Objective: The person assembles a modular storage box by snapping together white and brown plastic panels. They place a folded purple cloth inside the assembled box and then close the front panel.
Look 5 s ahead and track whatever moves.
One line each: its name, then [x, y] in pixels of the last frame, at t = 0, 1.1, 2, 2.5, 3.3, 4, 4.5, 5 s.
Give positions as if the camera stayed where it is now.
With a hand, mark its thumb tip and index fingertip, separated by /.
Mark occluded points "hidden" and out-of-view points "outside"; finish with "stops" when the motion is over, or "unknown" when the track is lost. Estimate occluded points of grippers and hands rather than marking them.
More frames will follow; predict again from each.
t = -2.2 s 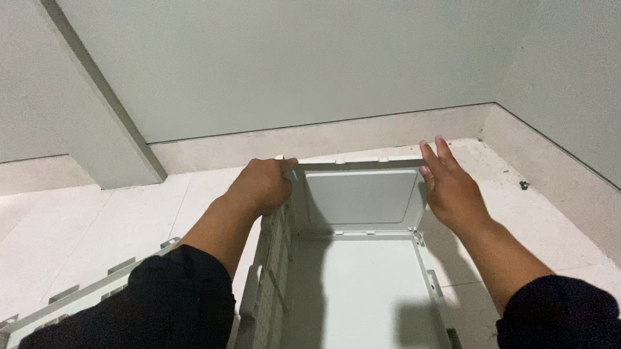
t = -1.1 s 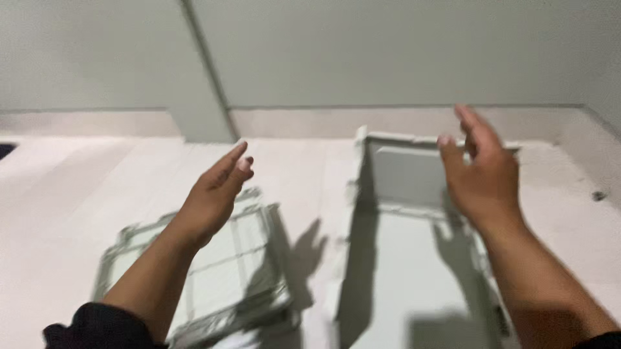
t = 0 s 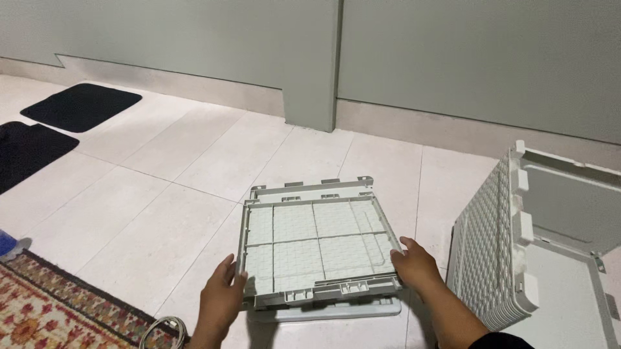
white woven-pattern side panel: [318, 246] [553, 159] outside outside outside outside outside outside
left hand: [244, 275]/[230, 258] [409, 196]/[388, 147] outside outside outside/[573, 305] outside/[570, 281] outside outside
right hand: [394, 253]/[403, 240] outside outside outside outside outside outside outside

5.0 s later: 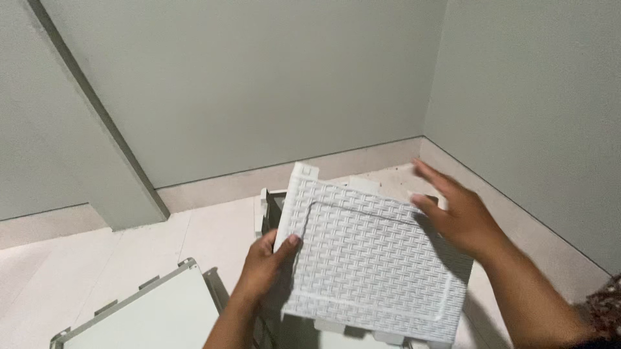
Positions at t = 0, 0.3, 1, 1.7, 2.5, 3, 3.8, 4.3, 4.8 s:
white woven-pattern side panel: [374, 260] [371, 251] [372, 238] [390, 225] [420, 247] [414, 257] [411, 262] [421, 263] [407, 262]
left hand: [297, 237]/[301, 238] [281, 239]/[293, 246] [273, 233]/[287, 237] [338, 263]/[333, 254] [435, 329]/[423, 312] outside/[416, 325] outside/[423, 348] outside/[434, 348] outside/[421, 348]
right hand: [412, 197]/[419, 161] [486, 248]/[472, 244] [480, 230]/[469, 218] [451, 216]/[458, 202] [439, 226]/[449, 197] [422, 236]/[424, 208] [416, 246]/[415, 216] [434, 247]/[428, 217] [406, 249]/[403, 215]

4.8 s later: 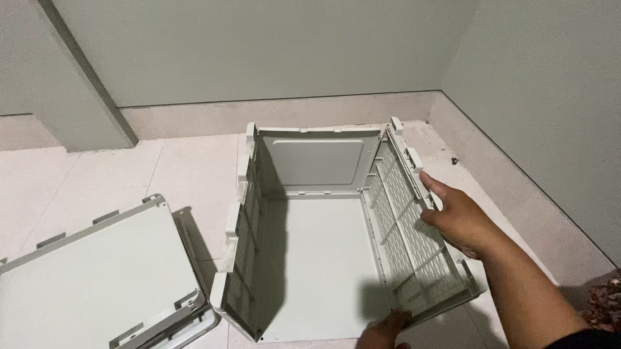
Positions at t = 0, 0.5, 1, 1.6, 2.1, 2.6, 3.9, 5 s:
white woven-pattern side panel: [412, 228] [407, 226] [407, 231] [402, 213] [400, 203] [397, 207] [396, 211] [400, 216]
left hand: [413, 343]/[406, 314] [405, 347]/[400, 310] [395, 344]/[400, 319] [365, 219]/[369, 201] [339, 153]/[354, 122] [341, 152]/[354, 123] [285, 124]/[274, 95] [259, 150]/[234, 138]
right hand: [422, 215]/[422, 174] [415, 216]/[419, 175] [413, 225]/[419, 181] [405, 169]/[420, 147] [393, 164]/[398, 140] [389, 166]/[392, 142] [387, 159]/[393, 142] [390, 161]/[405, 138]

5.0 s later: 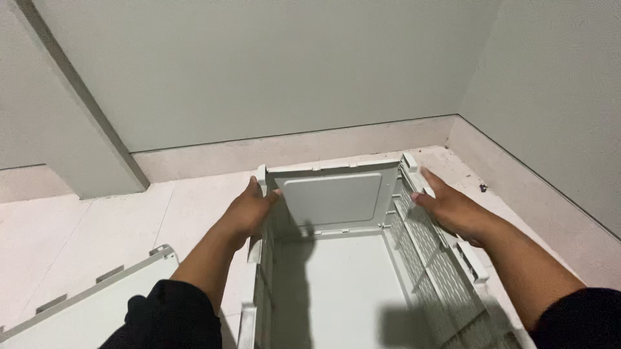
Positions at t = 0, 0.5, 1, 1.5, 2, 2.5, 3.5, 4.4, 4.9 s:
white woven-pattern side panel: [432, 257] [432, 254] [422, 255] [422, 252] [431, 252] [438, 254] [439, 261] [428, 246] [422, 249]
left hand: [276, 194]/[251, 181] [284, 224]/[255, 197] [289, 270]/[250, 234] [297, 301]/[248, 249] [281, 266]/[254, 223] [271, 209]/[259, 203] [267, 180]/[262, 157] [289, 290]/[273, 249] [288, 281]/[274, 245]
right hand: [415, 198]/[428, 171] [432, 218]/[439, 193] [435, 264]/[454, 213] [446, 289]/[466, 220] [441, 235]/[450, 212] [437, 195]/[439, 198] [414, 180]/[417, 150] [437, 280]/[459, 219] [439, 284]/[458, 228]

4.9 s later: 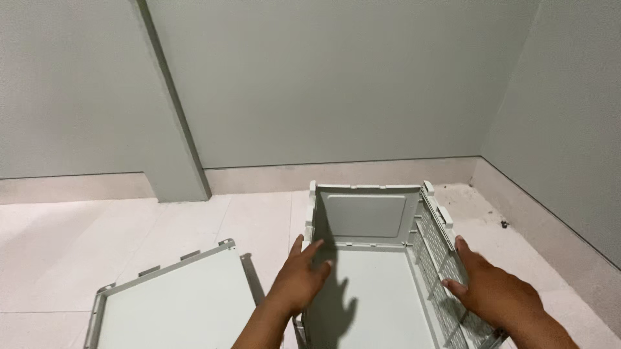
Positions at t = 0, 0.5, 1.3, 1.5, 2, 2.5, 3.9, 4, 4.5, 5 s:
white woven-pattern side panel: [444, 276] outside stops
smooth white rimmed tray panel: [177, 310] [177, 310] [182, 320] [186, 319] [184, 319] [138, 265] [452, 184] [462, 178] [385, 142] [384, 202]
left hand: [330, 265]/[319, 241] [202, 283]/[216, 259] outside outside outside outside [330, 258]/[304, 220] [338, 255]/[315, 218] [241, 213]/[297, 193] [320, 276]/[288, 241]
right hand: [449, 286]/[468, 244] [346, 286]/[354, 253] [255, 310]/[267, 297] [256, 311]/[269, 301] [252, 317]/[264, 293] [214, 290]/[236, 256] [443, 267]/[467, 242] [445, 259]/[470, 241] [461, 280]/[456, 239] [455, 292]/[459, 287]

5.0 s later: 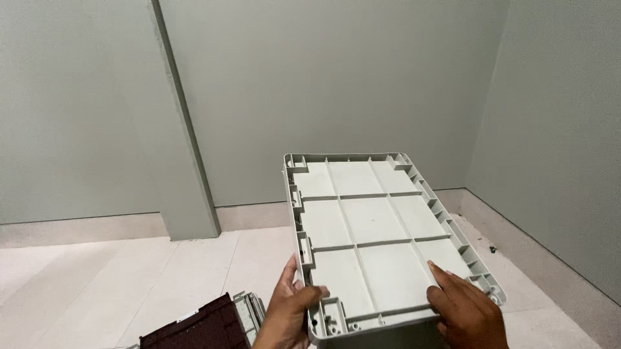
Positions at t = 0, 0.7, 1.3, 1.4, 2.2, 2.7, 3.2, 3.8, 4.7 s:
smooth white rimmed tray panel: [374, 228] [381, 215] [440, 190] [448, 173] [396, 220] [381, 227] [388, 239] [396, 242] [412, 202]
left hand: [324, 284]/[296, 260] [333, 283]/[313, 255] [345, 262]/[326, 252] [331, 246]/[320, 238] [347, 220]/[334, 216] [319, 258]/[322, 244] [312, 259]/[321, 257] [305, 228]/[320, 247] [305, 167]/[329, 193]
right hand: [433, 300]/[435, 293] [437, 295]/[477, 268] [457, 249]/[465, 251] [462, 241]/[472, 240] [439, 266]/[413, 242] [439, 292]/[455, 241] [541, 250]/[497, 253] [500, 238]/[484, 248] [526, 177]/[496, 203]

